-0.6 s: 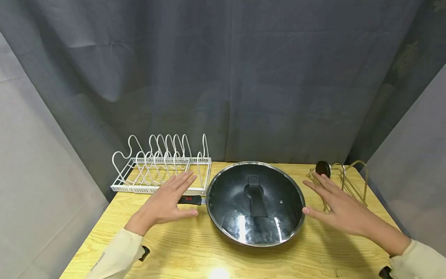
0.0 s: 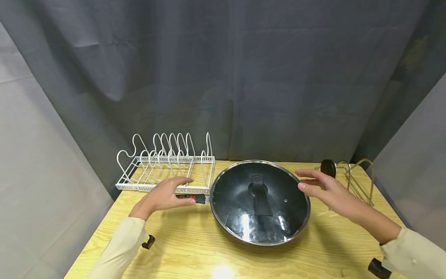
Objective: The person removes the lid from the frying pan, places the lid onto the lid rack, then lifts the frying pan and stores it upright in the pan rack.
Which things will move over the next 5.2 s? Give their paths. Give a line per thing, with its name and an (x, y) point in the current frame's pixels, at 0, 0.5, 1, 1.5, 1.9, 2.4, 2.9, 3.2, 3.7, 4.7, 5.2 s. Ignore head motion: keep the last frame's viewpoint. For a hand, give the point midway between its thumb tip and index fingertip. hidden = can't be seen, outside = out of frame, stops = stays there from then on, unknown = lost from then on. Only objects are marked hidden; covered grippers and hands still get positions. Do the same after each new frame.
glass lid with black handle: (260, 200) (260, 200) (260, 200) (260, 200) (260, 200) (260, 201) (260, 200) (260, 200) (261, 201) (283, 186) (303, 179)
right hand: (302, 177) (291, 178) (283, 183) (271, 188) (263, 187) (259, 184) (257, 187) (257, 188) (258, 188) (279, 178) (298, 176)

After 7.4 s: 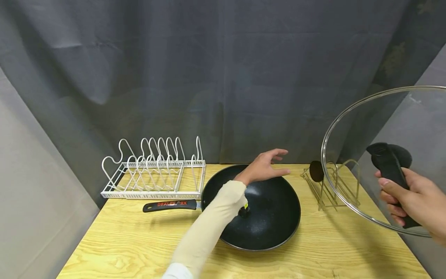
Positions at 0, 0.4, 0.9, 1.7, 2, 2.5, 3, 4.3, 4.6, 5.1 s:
glass lid with black handle: (404, 161) (407, 163) (408, 163) (408, 164) (405, 164) (393, 162) (378, 160) (357, 161) (356, 162) (352, 162)
left hand: (294, 161) (308, 163) (320, 167) (327, 166) stops
right hand: (377, 176) (381, 181) (378, 182) (367, 181) (363, 180) (354, 176) (346, 172) (336, 171) (334, 173) (331, 175)

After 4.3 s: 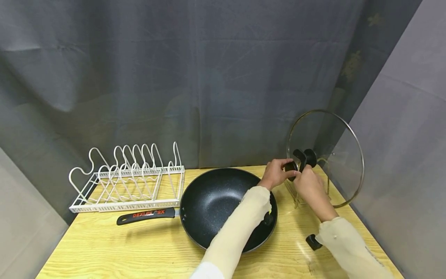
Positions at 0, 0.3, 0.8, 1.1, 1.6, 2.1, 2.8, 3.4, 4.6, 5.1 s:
glass lid with black handle: (323, 159) (322, 160) (319, 160) (319, 161) (313, 161) stops
left hand: (299, 164) (299, 165) (299, 165) (299, 164) (297, 166) (296, 165) (293, 164) (256, 165) (171, 202) (167, 203)
right hand: (306, 169) (305, 171) (302, 173) (301, 173) (296, 174) (296, 176) (293, 177) (297, 174) (274, 184) (270, 186)

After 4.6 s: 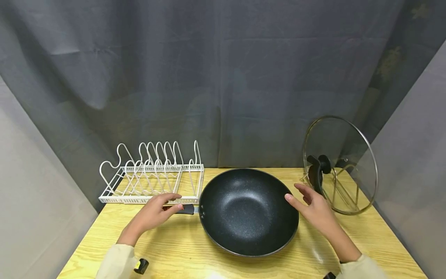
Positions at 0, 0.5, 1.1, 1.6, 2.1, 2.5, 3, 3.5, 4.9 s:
black frying pan: (249, 212) (249, 212) (249, 211) (249, 211) (250, 211) (250, 210) (249, 208) (248, 206) (248, 202)
left hand: (190, 199) (186, 201) (187, 204) (187, 205) (187, 207) (186, 211) (185, 212) (186, 216) (190, 226)
right hand: (296, 188) (292, 190) (295, 192) (296, 193) (295, 191) (292, 188) (290, 185) (288, 181) (281, 173)

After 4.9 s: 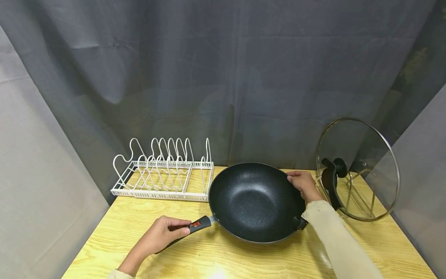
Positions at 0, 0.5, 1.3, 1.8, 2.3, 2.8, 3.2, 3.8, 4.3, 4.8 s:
black frying pan: (257, 203) (256, 201) (256, 199) (254, 196) (255, 195) (255, 192) stops
left hand: (198, 224) (201, 228) (208, 234) (214, 240) (222, 243) (235, 246) (245, 247) (256, 249) (262, 254) (265, 266)
right hand: (293, 175) (289, 171) (282, 165) (276, 162) (272, 160) (269, 156) (265, 154) (262, 152) (265, 145) (261, 154)

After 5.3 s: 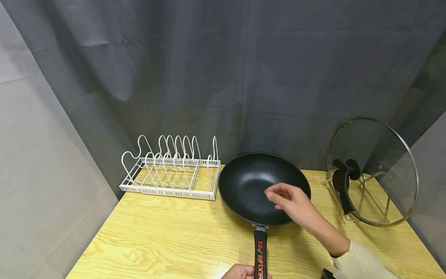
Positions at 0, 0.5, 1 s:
right hand: (271, 192) (272, 242) (262, 228)

